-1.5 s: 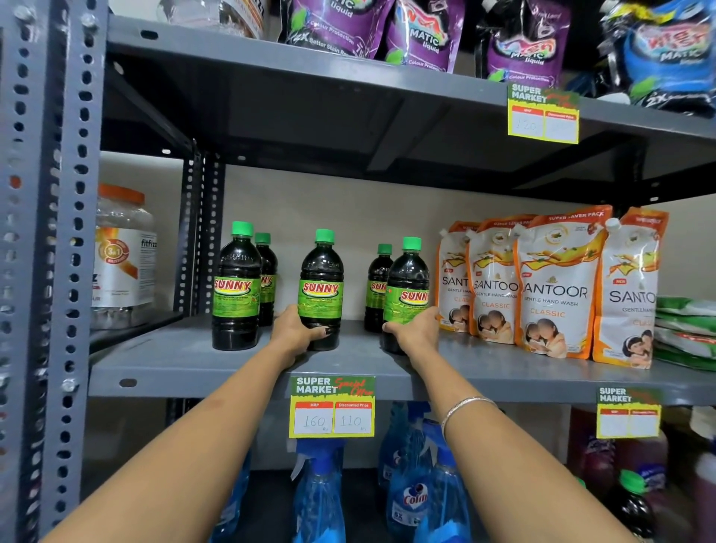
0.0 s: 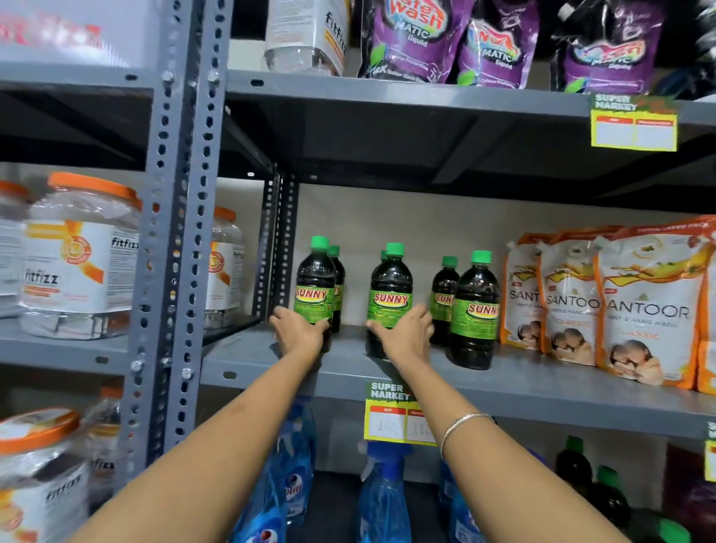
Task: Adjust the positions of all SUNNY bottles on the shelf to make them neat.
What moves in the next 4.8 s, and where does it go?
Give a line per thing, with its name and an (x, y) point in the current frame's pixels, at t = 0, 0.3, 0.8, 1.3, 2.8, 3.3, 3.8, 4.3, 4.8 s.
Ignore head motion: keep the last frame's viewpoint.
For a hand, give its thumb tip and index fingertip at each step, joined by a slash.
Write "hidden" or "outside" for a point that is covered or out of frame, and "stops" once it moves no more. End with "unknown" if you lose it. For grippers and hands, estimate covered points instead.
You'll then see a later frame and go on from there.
left hand: (323, 320)/(282, 313) (324, 323)/(304, 319) (324, 324)/(304, 318) (278, 356)/(262, 355) (274, 362)/(249, 373) stops
right hand: (370, 321)/(415, 307) (368, 332)/(405, 320) (366, 326)/(409, 318) (305, 301)/(346, 288) (279, 324)/(326, 311) (307, 284)/(340, 291) (363, 318)/(407, 311) (368, 323)/(410, 314) (376, 296)/(416, 306)

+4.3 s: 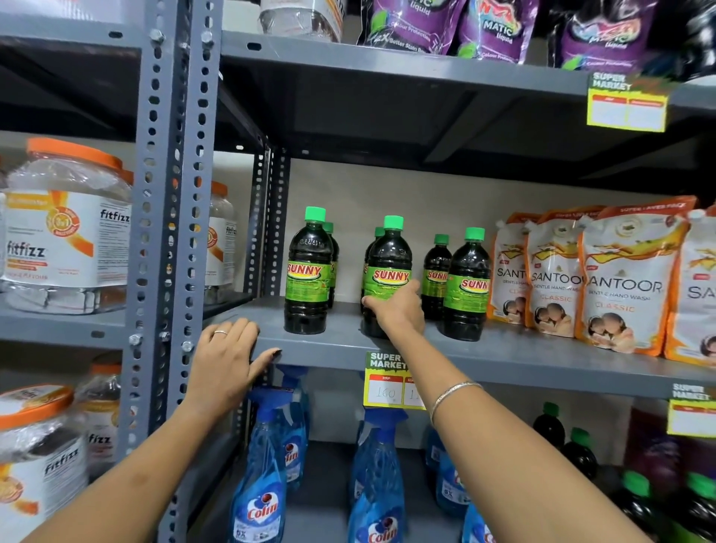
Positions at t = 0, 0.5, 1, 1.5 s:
left hand: (278, 334)/(248, 344) (277, 334)/(248, 348) (336, 343)/(314, 346) (336, 342)/(312, 345)
right hand: (366, 297)/(406, 290) (375, 271)/(412, 282) (439, 292)/(493, 288) (446, 311)/(483, 303)

